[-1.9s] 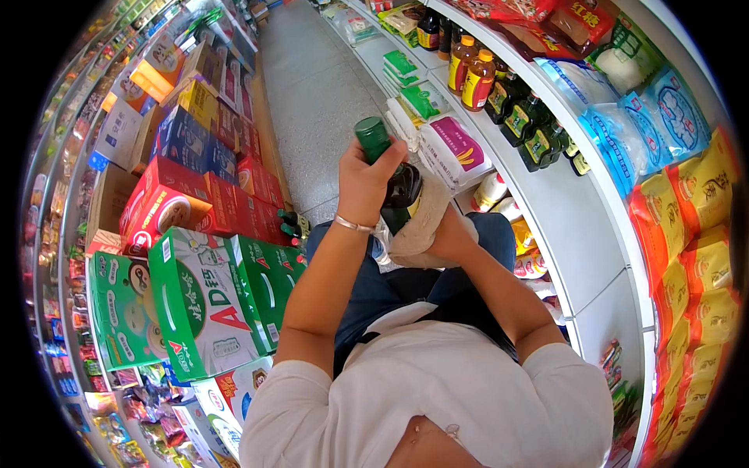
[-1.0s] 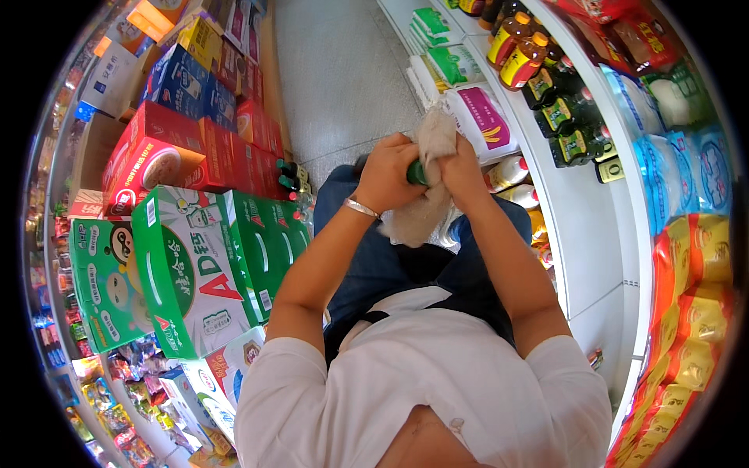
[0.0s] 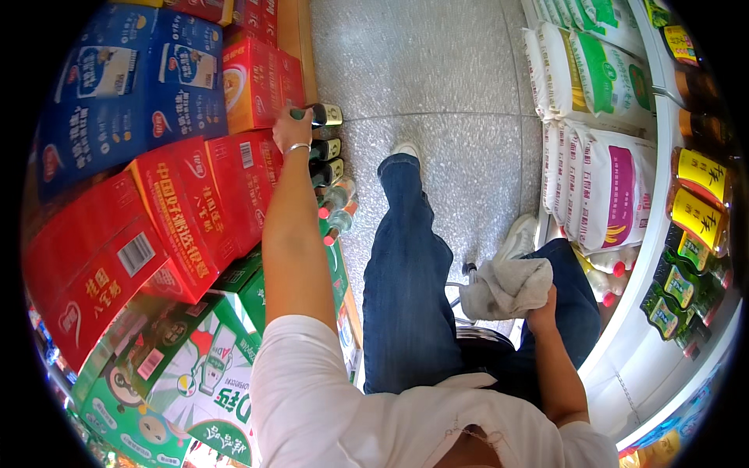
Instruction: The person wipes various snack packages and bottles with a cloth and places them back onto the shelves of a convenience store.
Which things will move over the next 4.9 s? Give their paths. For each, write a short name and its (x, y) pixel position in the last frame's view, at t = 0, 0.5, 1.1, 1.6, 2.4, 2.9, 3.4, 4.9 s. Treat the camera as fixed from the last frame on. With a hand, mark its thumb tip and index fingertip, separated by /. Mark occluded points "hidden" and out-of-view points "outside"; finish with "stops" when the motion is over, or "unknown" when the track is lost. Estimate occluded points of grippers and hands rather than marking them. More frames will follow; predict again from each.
beige cleaning cloth: (506, 288) (531, 280) (615, 358) (635, 330) (597, 422) (591, 462) (536, 446) (588, 417)
dark bottle with green cap: hidden hidden hidden hidden (565, 416) (559, 467) outside outside
left hand: (311, 111)/(295, 110) (307, 121)/(293, 114) (341, 120)/(334, 108) (427, 251)/(420, 226) (555, 402)/(556, 393) outside/(536, 432) outside/(510, 460) (553, 451)/(555, 462)
right hand: (528, 283)/(525, 270) (560, 275)/(557, 265) (635, 389)/(641, 373) (683, 323)/(683, 324) (605, 430)/(617, 414) (605, 464)/(616, 456) (530, 443)/(563, 452) (569, 421)/(587, 410)

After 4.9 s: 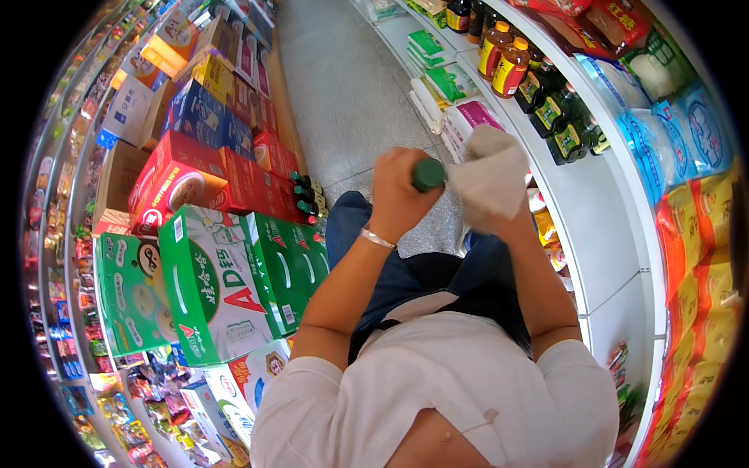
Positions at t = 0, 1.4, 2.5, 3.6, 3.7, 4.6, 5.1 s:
beige cleaning cloth: (489, 178) (429, 207) (561, 220) (602, 243) (611, 256) (525, 182) (529, 180)
dark bottle with green cap: (426, 175) (306, 161) (303, 170) stops
dark bottle with green cap: (598, 142) hidden hidden (577, 223) (564, 243) (498, 232) (490, 215)
left hand: (442, 181)/(431, 167) (298, 155)/(291, 160) (319, 179)/(317, 174) (448, 206)/(450, 185) (488, 216)/(490, 199) (439, 224)/(470, 243) (424, 206)/(457, 224)
right hand: (471, 189)/(472, 168) (433, 200)/(436, 196) (611, 213)/(596, 203) (627, 238)/(630, 236) (620, 254)/(621, 248) (525, 181)/(530, 163) (539, 177)/(533, 162)

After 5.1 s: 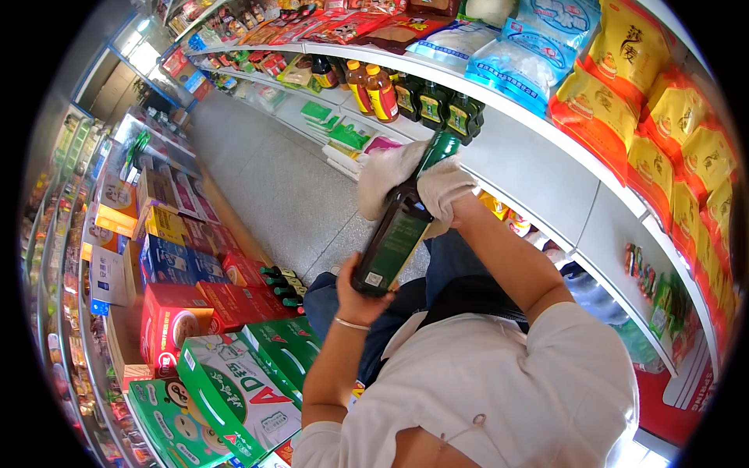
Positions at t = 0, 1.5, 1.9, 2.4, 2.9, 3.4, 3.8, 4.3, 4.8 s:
beige cleaning cloth: (421, 181) (385, 267) (327, 270) (392, 268) (383, 265) (409, 291) (387, 271) (364, 262) (367, 235)
dark bottle with green cap: (399, 230) (316, 249) (342, 262) (333, 257) (295, 241) (248, 232) (262, 254) (267, 258) (270, 264)
left hand: (352, 254)/(387, 253) (317, 240)/(300, 248) (357, 257)/(345, 247) (346, 248)/(332, 247) (301, 234)/(290, 235) (245, 232)/(240, 240) (254, 252)/(252, 260) (262, 259)/(261, 268) (262, 260)/(255, 267)
right hand: (427, 173)/(417, 164) (378, 220)/(367, 228) (337, 259)/(324, 241) (368, 215)/(358, 224) (368, 250)/(373, 258) (395, 313)/(413, 314) (374, 301)/(393, 300) (351, 290)/(367, 289) (352, 270)/(369, 268)

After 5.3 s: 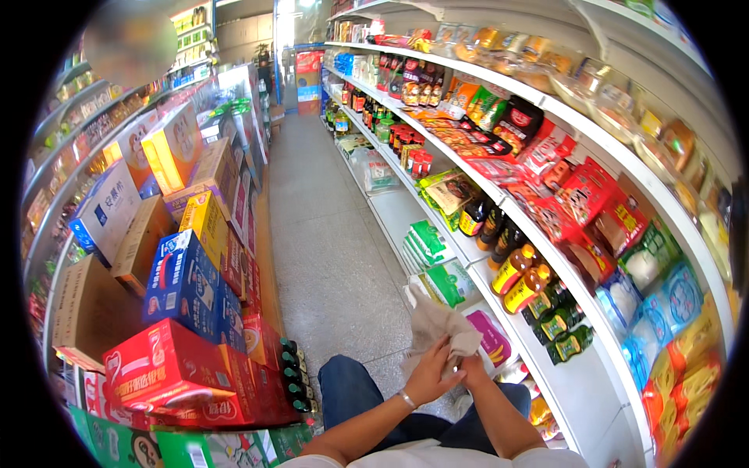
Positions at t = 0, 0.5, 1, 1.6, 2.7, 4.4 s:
beige cleaning cloth: (440, 330) (495, 387) (546, 393) (563, 355) (536, 405) (516, 434)
green oil bottle with red cap: (570, 345) (570, 345) (570, 345) (569, 345) (529, 392) (453, 332)
left hand: (459, 366)/(455, 343) (521, 420)/(523, 415) (561, 418)/(572, 403) (463, 401)/(471, 390) (515, 402)/(507, 387) (432, 344)/(440, 346)
right hand: (457, 351)/(455, 338) (507, 385)/(493, 374) (557, 407)/(551, 397) (583, 329)/(596, 331) (560, 394)/(547, 378) (546, 397)/(524, 397)

